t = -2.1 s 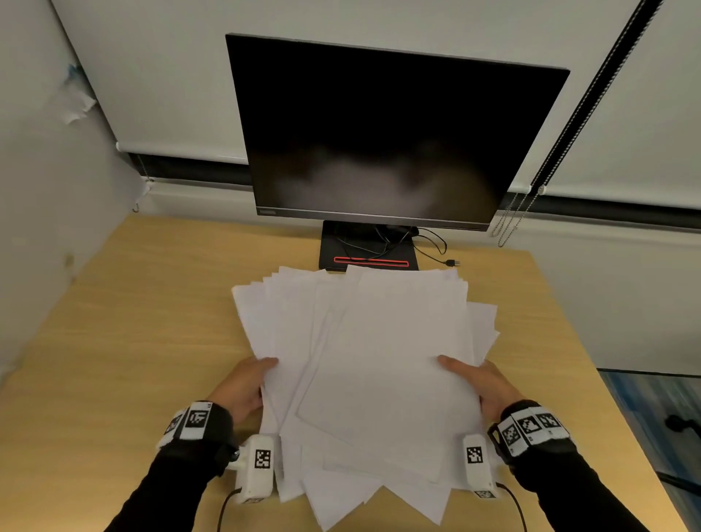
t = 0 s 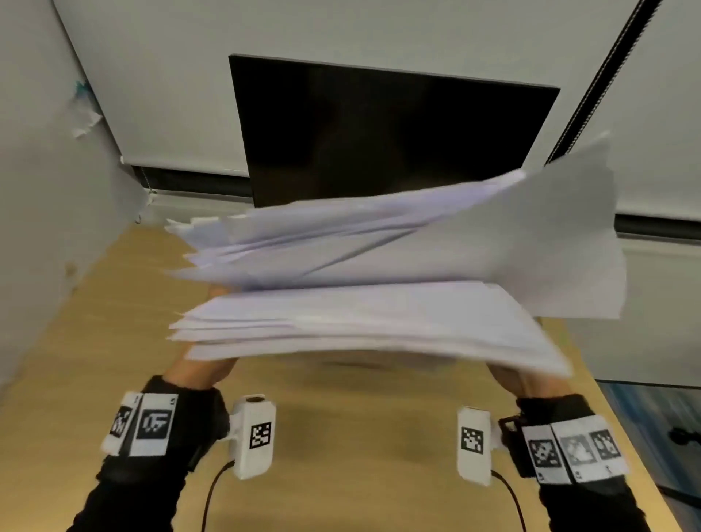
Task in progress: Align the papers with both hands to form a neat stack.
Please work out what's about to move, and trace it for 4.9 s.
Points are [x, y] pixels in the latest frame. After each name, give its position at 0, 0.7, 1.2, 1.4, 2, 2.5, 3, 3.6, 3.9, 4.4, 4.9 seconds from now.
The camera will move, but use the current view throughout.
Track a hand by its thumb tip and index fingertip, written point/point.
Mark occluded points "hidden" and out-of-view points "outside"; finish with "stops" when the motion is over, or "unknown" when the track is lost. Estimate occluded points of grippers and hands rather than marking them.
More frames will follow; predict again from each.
stack of white papers: [383, 283] [381, 329] [375, 336] [370, 337] [362, 303] [367, 322] [362, 321] [360, 325] [357, 327] [366, 330] [340, 372]
left hand: [265, 301]/[285, 289] [318, 318]/[327, 293] [299, 335]/[308, 335] [279, 344]/[305, 355] [313, 289]/[314, 272] [297, 300]/[298, 295] [291, 266]/[280, 246] [270, 227]/[277, 256] [290, 229]/[275, 221] [352, 302]/[350, 286] [247, 328]/[253, 342]
right hand: [461, 299]/[454, 299] [502, 291]/[488, 274] [498, 287]/[498, 262] [469, 301]/[464, 276] [412, 312]/[419, 292] [425, 311]/[421, 298] [444, 274]/[443, 256] [463, 247]/[461, 306] [486, 235]/[467, 302] [365, 273]/[382, 265] [434, 388]/[424, 357]

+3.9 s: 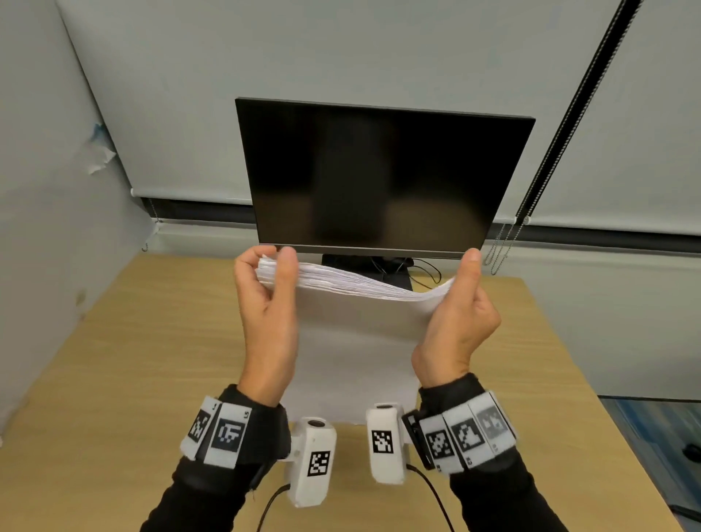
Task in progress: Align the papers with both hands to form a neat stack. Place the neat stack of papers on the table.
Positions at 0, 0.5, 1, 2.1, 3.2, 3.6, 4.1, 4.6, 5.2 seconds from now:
stack of white papers: [356, 340] [364, 341] [342, 388] [352, 363] [351, 360] [346, 349] [355, 318] [350, 319] [367, 317]
left hand: [293, 252]/[279, 245] [350, 316]/[349, 302] [253, 346]/[258, 359] [280, 372]/[267, 355] [342, 343]/[308, 271] [347, 311]/[354, 312] [301, 304]/[303, 312] [325, 343]/[320, 328] [337, 334]/[327, 310]
right hand: [471, 253]/[457, 314] [360, 288]/[377, 281] [433, 401]/[423, 372] [428, 377]/[434, 354] [482, 311]/[469, 353] [500, 310]/[471, 323] [396, 315]/[392, 305] [394, 346]/[387, 336] [411, 332]/[406, 319]

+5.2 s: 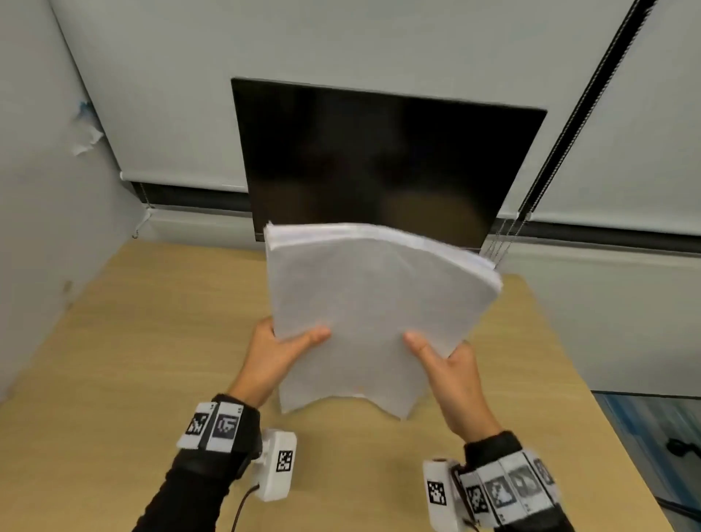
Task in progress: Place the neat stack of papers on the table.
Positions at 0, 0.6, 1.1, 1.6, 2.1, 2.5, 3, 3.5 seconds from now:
stack of white papers: [367, 316] [372, 279] [364, 326] [370, 323] [365, 325] [358, 335] [350, 331] [243, 364]
left hand: [337, 333]/[326, 308] [315, 267]/[311, 250] [300, 286]/[291, 273] [277, 234]/[284, 241] [291, 225]/[286, 227] [309, 337]/[307, 323] [301, 320]/[299, 325] [195, 337]/[195, 337]
right hand: [412, 331]/[408, 318] [439, 286]/[428, 274] [430, 313]/[428, 294] [471, 249]/[454, 298] [468, 243]/[446, 301] [488, 235]/[450, 289] [400, 310]/[394, 308] [286, 351]/[290, 337]

